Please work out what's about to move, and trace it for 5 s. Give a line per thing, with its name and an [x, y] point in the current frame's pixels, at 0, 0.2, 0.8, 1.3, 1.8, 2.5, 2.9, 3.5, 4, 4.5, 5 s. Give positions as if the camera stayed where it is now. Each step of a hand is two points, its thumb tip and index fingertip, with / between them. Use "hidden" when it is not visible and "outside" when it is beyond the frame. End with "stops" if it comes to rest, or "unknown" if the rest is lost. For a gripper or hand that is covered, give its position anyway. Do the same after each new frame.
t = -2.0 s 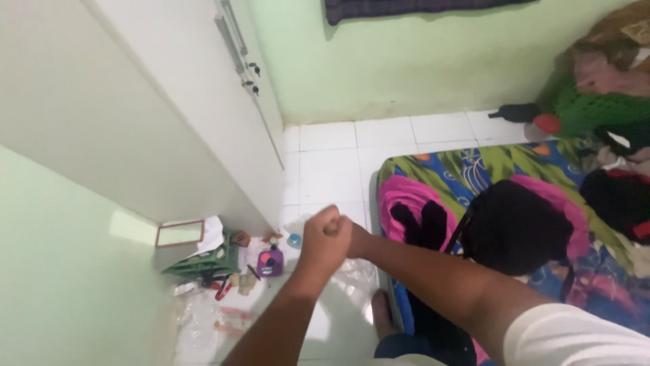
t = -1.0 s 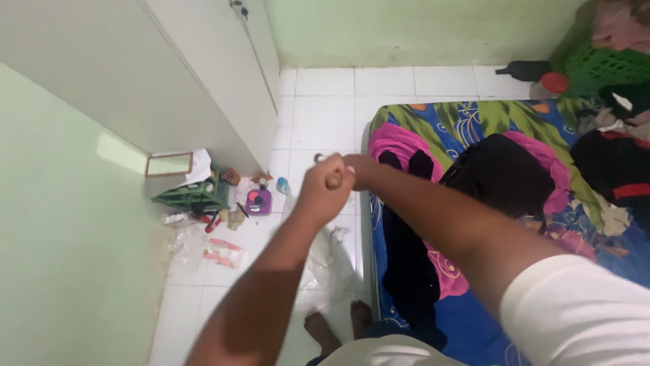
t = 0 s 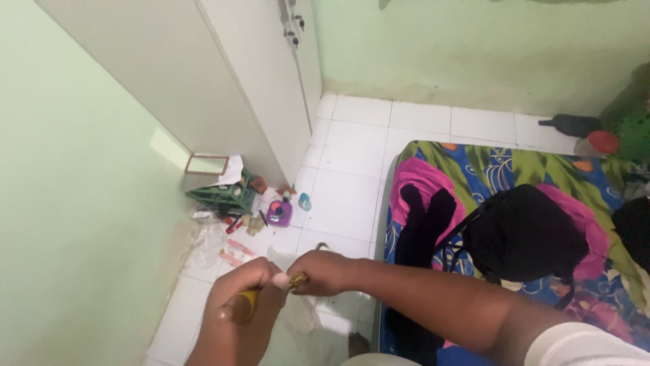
broom with yellow leopard-print handle: [298, 281] [316, 246] [319, 116] [325, 42] [331, 16] [323, 60] [334, 52] [357, 66] [353, 69] [358, 83] [355, 88]
left hand: [288, 278]/[273, 300] [308, 246]/[293, 266] [330, 90]/[316, 99] [331, 2]/[320, 18] outside [320, 28]/[323, 35] [334, 25]/[339, 33] [363, 22]/[370, 23] [365, 43]/[373, 44] stops
right hand: [294, 294]/[301, 287] [309, 258]/[312, 253] [324, 139]/[322, 135] [332, 64]/[331, 65] [327, 41]/[329, 46] [328, 89]/[325, 90] [336, 79]/[333, 79] [359, 104]/[360, 106] [353, 96]/[352, 97] [360, 119]/[360, 117] [358, 127]/[358, 124]

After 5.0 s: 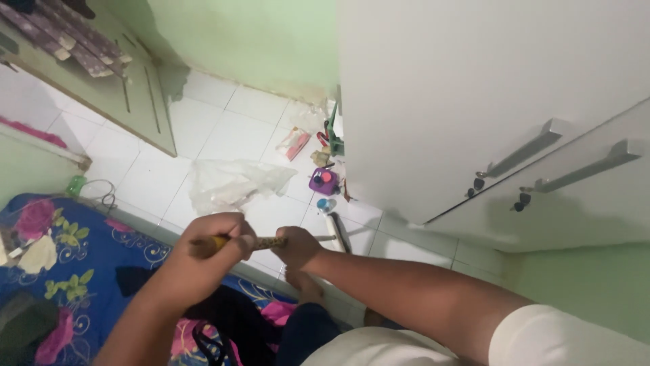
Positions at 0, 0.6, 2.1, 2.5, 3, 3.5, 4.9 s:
broom with yellow leopard-print handle: [274, 242] [184, 142] [237, 181] [207, 144] [242, 113] [209, 91] [129, 90]
left hand: [250, 241]/[231, 255] [160, 110]/[145, 126] [198, 161]/[197, 162] [156, 121]/[148, 109] [187, 55]/[178, 51] [171, 38]/[162, 37] [65, 37]/[50, 46]
right hand: [270, 248]/[280, 250] [194, 170]/[198, 171] [255, 183]/[264, 189] [227, 154]/[230, 164] [273, 136]/[276, 142] [236, 107]/[240, 110] [153, 112]/[162, 117]

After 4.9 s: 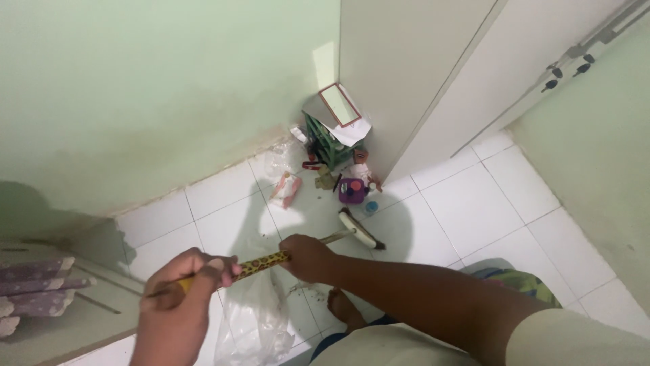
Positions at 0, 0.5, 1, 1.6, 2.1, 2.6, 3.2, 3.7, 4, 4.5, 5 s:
broom with yellow leopard-print handle: [276, 259] [298, 253] [366, 245] [501, 169] [455, 208] [383, 219] [329, 224] [305, 276] [420, 245] [469, 233] [392, 302]
left hand: [216, 265]/[217, 291] [254, 254]/[256, 274] [356, 242]/[352, 253] [542, 172]/[523, 172] [493, 209]/[470, 205] [422, 203]/[395, 213] [363, 225]/[345, 238] [298, 267]/[278, 295] [479, 276]/[439, 271] [504, 274]/[489, 271] [412, 343]/[391, 344]
right hand: [277, 264]/[286, 260] [303, 255]/[311, 251] [367, 252]/[374, 252] [458, 180]/[456, 188] [419, 222]/[414, 216] [362, 228]/[373, 232] [327, 237]/[327, 227] [295, 281]/[309, 277] [427, 253]/[414, 238] [448, 239]/[452, 227] [373, 295]/[379, 296]

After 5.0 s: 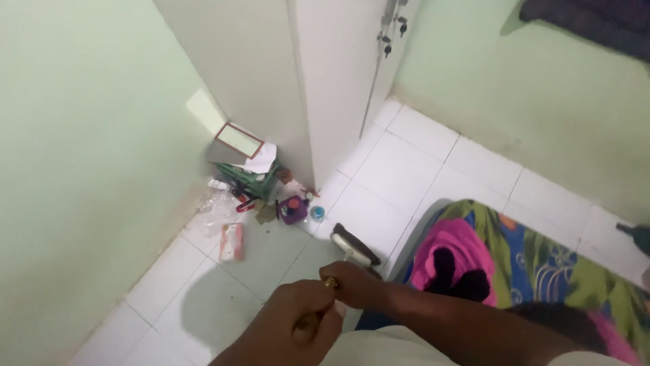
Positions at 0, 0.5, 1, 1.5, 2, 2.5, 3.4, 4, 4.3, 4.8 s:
broom with yellow leopard-print handle: [330, 283] [294, 319] [196, 362] [220, 329] [236, 312] [261, 289] [211, 362] [239, 322] outside outside
small blue bottle: [317, 215] [317, 215] [317, 215] [317, 215] [265, 254] [286, 228] [330, 190] stops
left hand: [335, 305]/[321, 317] outside outside outside outside [228, 337]/[222, 340] outside [217, 360]/outside outside outside
right hand: [325, 286]/[332, 284] [301, 304]/[304, 299] [220, 346]/[222, 337] [245, 316]/[245, 307] [258, 302]/[257, 292] [274, 279]/[278, 274] [232, 352]/[233, 343] [253, 313]/[253, 301] outside outside

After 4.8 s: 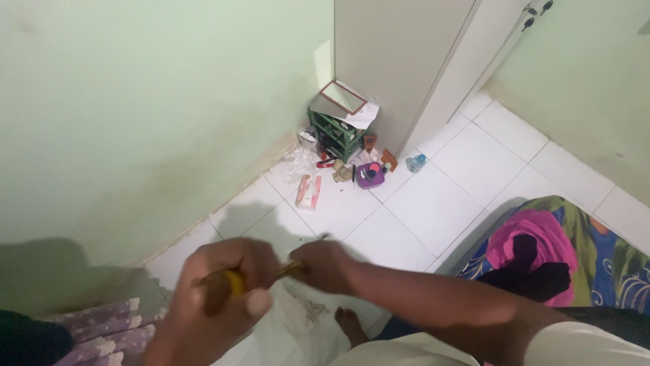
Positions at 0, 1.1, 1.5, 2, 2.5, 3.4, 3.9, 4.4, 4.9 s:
broom with yellow leopard-print handle: [289, 268] [288, 256] [330, 175] [315, 202] [271, 216] [279, 157] [280, 145] [260, 123] [224, 184]
pink and white packet: [309, 192] [309, 192] [309, 192] [309, 192] [309, 192] [322, 192] [342, 190] stops
left hand: [283, 286]/[264, 293] [286, 258]/[276, 269] [331, 142]/[321, 160] [323, 171]/[307, 184] [287, 205]/[268, 222] [275, 106]/[260, 119] [264, 91]/[254, 108] [243, 87]/[231, 99] [214, 170]/[202, 183]
right hand: [297, 275]/[302, 269] [288, 257]/[284, 255] [323, 180]/[326, 178] [310, 211]/[315, 209] [259, 231]/[262, 230] [271, 155]/[265, 149] [279, 155]/[283, 153] [253, 139]/[249, 132] [236, 221]/[224, 209]

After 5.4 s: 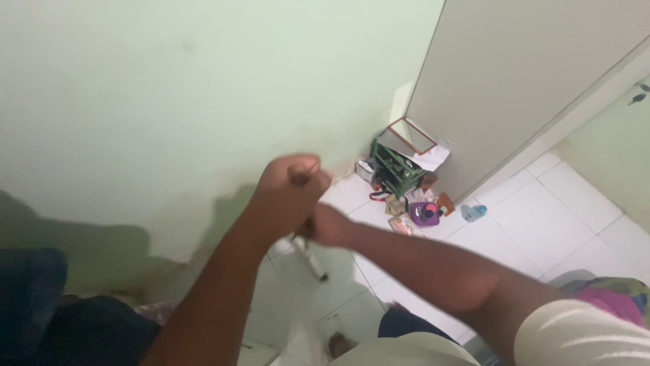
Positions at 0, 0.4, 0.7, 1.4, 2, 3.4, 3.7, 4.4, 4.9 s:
broom with yellow leopard-print handle: [304, 224] [328, 153] [307, 176] [303, 175] [294, 192] [210, 274] [190, 311] outside [216, 293]
door hung with clothes: [81, 330] [81, 330] [81, 330] [81, 330] [81, 330] [81, 330] outside outside outside
left hand: [325, 177]/[304, 191] [342, 144]/[330, 151] [316, 157]/[310, 166] [305, 134]/[297, 155] [290, 146]/[285, 162] [108, 282]/[125, 289] [87, 343]/[106, 361] outside [149, 318]/[157, 327]
right hand: [295, 231]/[293, 223] [323, 166]/[318, 163] [294, 194]/[293, 194] [300, 193]/[304, 191] [281, 209]/[281, 208] [225, 274]/[236, 265] [211, 306]/[223, 294] outside [233, 290]/[241, 281]

